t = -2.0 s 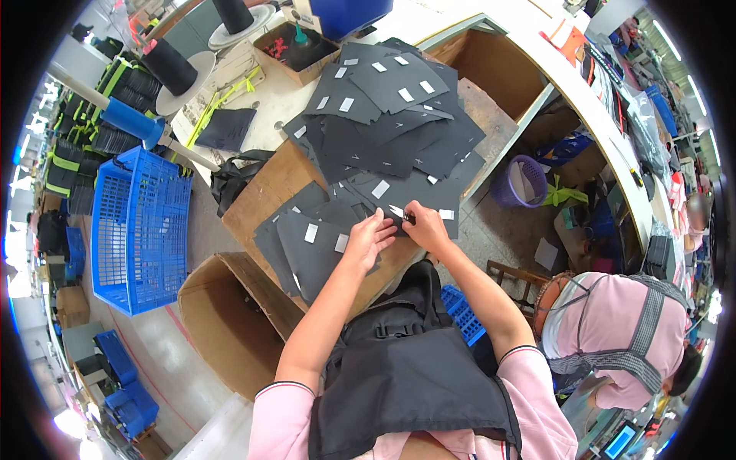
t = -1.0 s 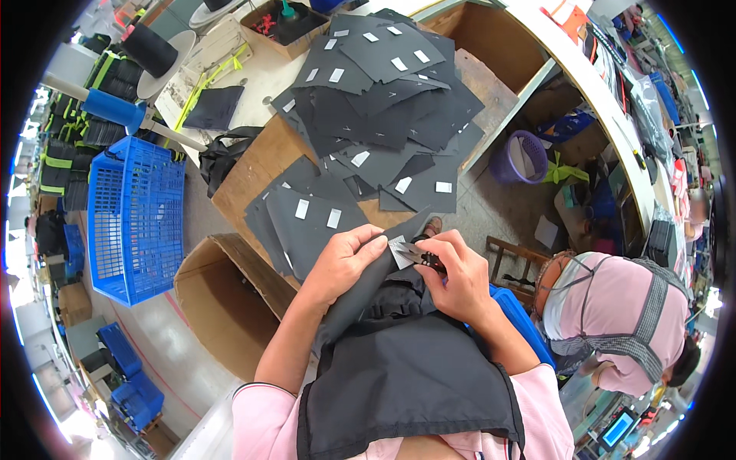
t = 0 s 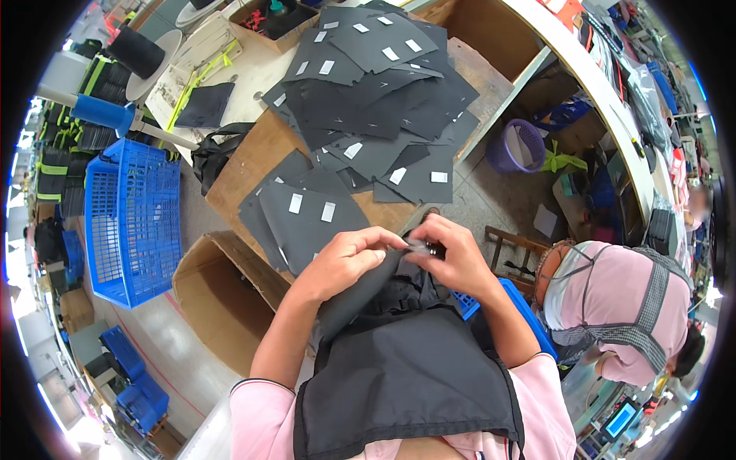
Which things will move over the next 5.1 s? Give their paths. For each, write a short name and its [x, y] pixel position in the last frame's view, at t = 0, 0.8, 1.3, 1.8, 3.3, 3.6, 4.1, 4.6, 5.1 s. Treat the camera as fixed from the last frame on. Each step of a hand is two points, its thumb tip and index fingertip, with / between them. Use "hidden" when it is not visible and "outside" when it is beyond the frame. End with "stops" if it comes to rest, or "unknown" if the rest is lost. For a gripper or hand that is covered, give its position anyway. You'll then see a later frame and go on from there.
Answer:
thread snips with orange cord: [423, 247] [396, 264] [407, 263] [401, 256] [452, 197] [438, 215] [422, 242] stops
black fabric panel with white patches: [368, 283] [366, 263] [368, 259] [368, 258] [376, 196] [402, 254] [376, 263] [379, 267] [379, 269]
left hand: [384, 256]/[398, 246] [388, 274]/[384, 227] [387, 276]/[379, 227] [384, 274]/[380, 223] [313, 252]/[266, 187] [384, 231]/[383, 197] [376, 221]/[383, 212] [385, 226]/[391, 219] [388, 231]/[388, 232]
right hand: [415, 251]/[421, 232] [406, 272]/[398, 248] [407, 270]/[408, 246] [403, 264]/[402, 243] [429, 204]/[429, 195] [415, 233]/[402, 224] [419, 251]/[430, 226] stops

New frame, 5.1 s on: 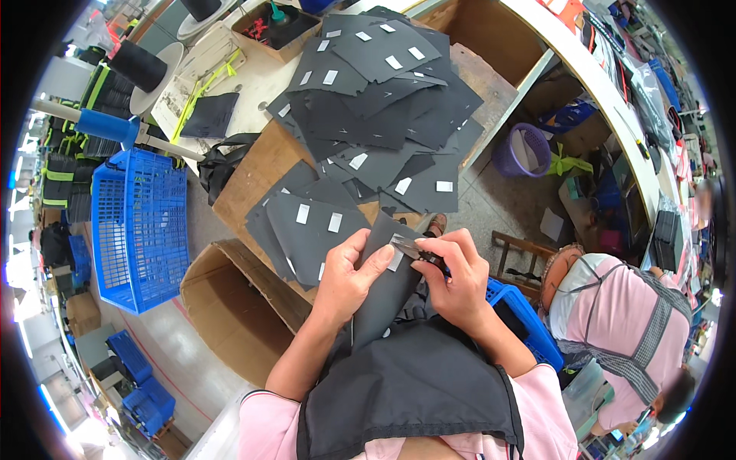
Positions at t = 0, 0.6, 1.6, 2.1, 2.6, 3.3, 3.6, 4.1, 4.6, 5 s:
thread snips with orange cord: [419, 253] [432, 243] [420, 254] [425, 257] [426, 260] [422, 265] [458, 235] [458, 190] [496, 197] [482, 236]
black fabric panel with white patches: [382, 283] [384, 279] [397, 284] [397, 283] [392, 282] [384, 285] [365, 275] [310, 229] stops
black fabric panel with white patches: [432, 185] [432, 185] [432, 185] [432, 185] [432, 185] [432, 185] [432, 185] [433, 187] [451, 202] [430, 264]
left hand: [389, 246]/[390, 246] [373, 237]/[378, 232] [395, 256]/[395, 252] [397, 257]/[396, 254] [394, 257]/[393, 255] [390, 259]/[391, 253] [342, 258]/[343, 235] [302, 214]/[258, 195] [374, 217]/[357, 178] [405, 235]/[424, 210]
right hand: [420, 260]/[427, 240] [425, 273]/[434, 261] [432, 266]/[429, 254] [434, 267]/[435, 253] [430, 271]/[434, 250] [421, 274]/[424, 254] [444, 239]/[455, 218] [448, 186]/[456, 188] [481, 193]/[482, 193] [464, 251]/[464, 244]

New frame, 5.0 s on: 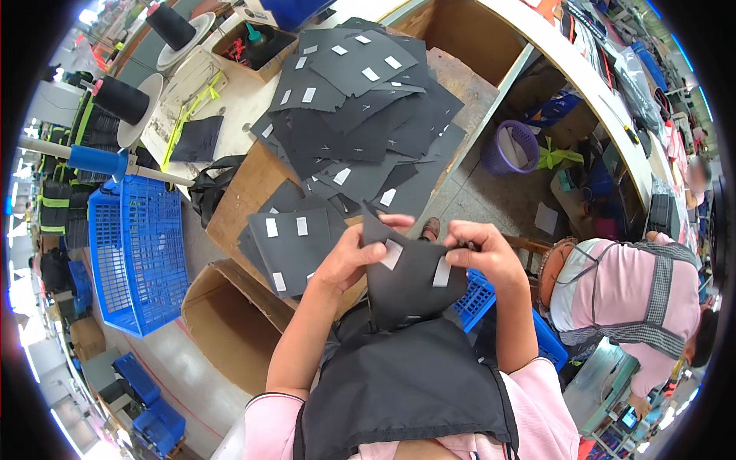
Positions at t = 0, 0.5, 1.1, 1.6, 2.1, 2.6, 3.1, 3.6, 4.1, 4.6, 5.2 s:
thread snips with orange cord: [465, 244] [412, 257] [411, 257] [415, 261] [445, 246] [429, 267] [430, 268] [431, 267] [447, 270] [432, 234] [428, 254]
black fabric panel with white patches: [412, 276] [373, 276] [376, 281] [374, 281] [399, 285] [397, 289] [399, 291] [400, 292] [371, 231] [352, 235] [367, 293]
left hand: [385, 250]/[406, 222] [376, 240]/[381, 240] [383, 251]/[387, 251] [383, 254]/[385, 256] [374, 245]/[385, 243] [391, 255]/[389, 262] [395, 258]/[393, 263] [398, 261]/[396, 266] [333, 216]/[334, 205] [291, 254]/[296, 235] [383, 276]/[377, 255]
right hand: [447, 260]/[447, 253] [414, 268]/[416, 244] [419, 265]/[418, 249] [426, 274]/[423, 256] [424, 258]/[439, 259] [429, 275]/[431, 254] [431, 275]/[435, 259] [435, 275]/[436, 258] [427, 275]/[423, 265] [415, 236]/[415, 240] [419, 260]/[422, 241]

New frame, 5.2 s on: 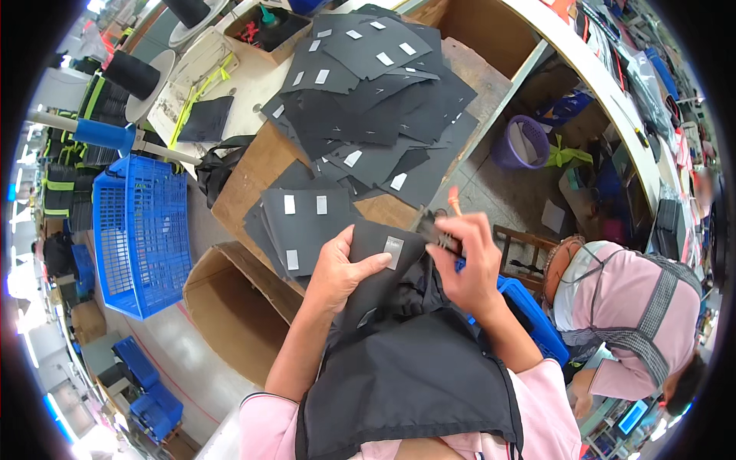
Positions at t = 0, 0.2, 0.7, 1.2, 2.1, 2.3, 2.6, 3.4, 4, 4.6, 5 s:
thread snips with orange cord: [439, 237] [421, 250] [422, 250] [447, 232] [416, 256] [414, 256] [419, 260] [434, 205] [366, 181] [406, 236] [414, 224]
black fabric panel with white patches: [375, 274] [380, 271] [379, 275] [387, 262] [382, 274] [381, 274] [378, 274] [324, 238] [304, 228] stops
black fabric panel with white patches: [371, 163] [371, 163] [371, 163] [371, 163] [371, 163] [371, 163] [371, 163] [371, 163] [365, 156] [355, 221] [376, 240]
left hand: [392, 258]/[387, 237] [399, 257]/[388, 225] [396, 257]/[386, 226] [373, 232]/[380, 223] [383, 248]/[385, 249] [382, 248]/[384, 250] [386, 239]/[384, 257] [300, 213]/[298, 216] [314, 203]/[306, 190] [366, 236]/[367, 224] [377, 253]/[368, 238]
right hand: [429, 242]/[434, 222] [422, 262]/[427, 241] [424, 260]/[428, 243] [434, 236]/[425, 204] [420, 265]/[422, 244] [422, 265]/[419, 247] [427, 271]/[424, 252] [426, 217]/[432, 200] [375, 181]/[377, 169] [399, 235]/[383, 211] [402, 229]/[381, 186]

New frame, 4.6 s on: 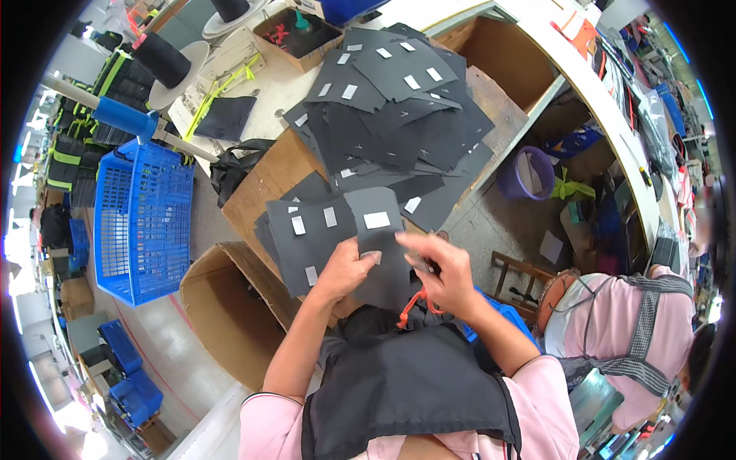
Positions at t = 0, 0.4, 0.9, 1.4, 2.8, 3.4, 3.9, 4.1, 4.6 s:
thread snips with orange cord: [421, 261] [433, 252] [445, 287] [438, 287] [414, 303] [414, 299] [419, 304] stops
black fabric panel with white patches: [377, 244] [399, 265] [392, 307] [395, 312] [380, 305] [384, 306] [382, 306] [380, 305] [379, 300]
left hand: [378, 256]/[380, 244] [390, 274]/[381, 259] [404, 277]/[407, 278] [406, 280]/[409, 282] [399, 316]/[405, 271] [393, 316]/[410, 269] stops
right hand: [414, 260]/[402, 236] [421, 256]/[407, 214] [439, 295]/[447, 272] [437, 296]/[443, 280] [418, 314]/[416, 294] [422, 307]/[422, 291] stops

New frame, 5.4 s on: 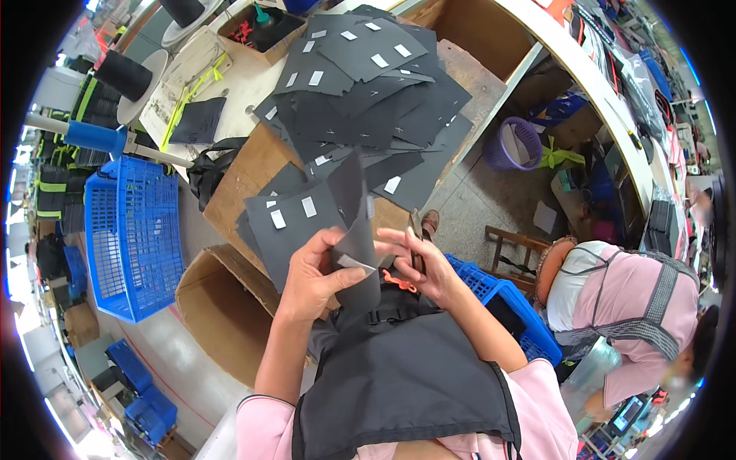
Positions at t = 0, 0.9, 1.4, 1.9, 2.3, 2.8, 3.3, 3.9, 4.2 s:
thread snips with orange cord: [415, 244] [400, 226] [386, 256] [387, 255] [386, 255] [418, 230] [437, 198] [392, 240] [405, 245]
black fabric panel with white patches: [355, 230] [376, 270] [360, 279] [363, 281] [361, 284] [374, 261] [365, 235] [374, 271] [373, 272]
left hand: [363, 272]/[352, 248] [360, 253]/[357, 242] [349, 245]/[357, 249] [354, 246]/[355, 254] [354, 246]/[356, 253] [354, 228]/[355, 233] [332, 212]/[341, 214] [367, 242]/[365, 238] [366, 244]/[364, 240]
right hand: [403, 234]/[383, 234] [379, 237]/[375, 225] [394, 265]/[391, 246] [401, 262]/[391, 245] [403, 263]/[395, 248] [403, 246]/[378, 220] [412, 204]/[410, 201] [399, 249]/[398, 228] [404, 250]/[405, 234]

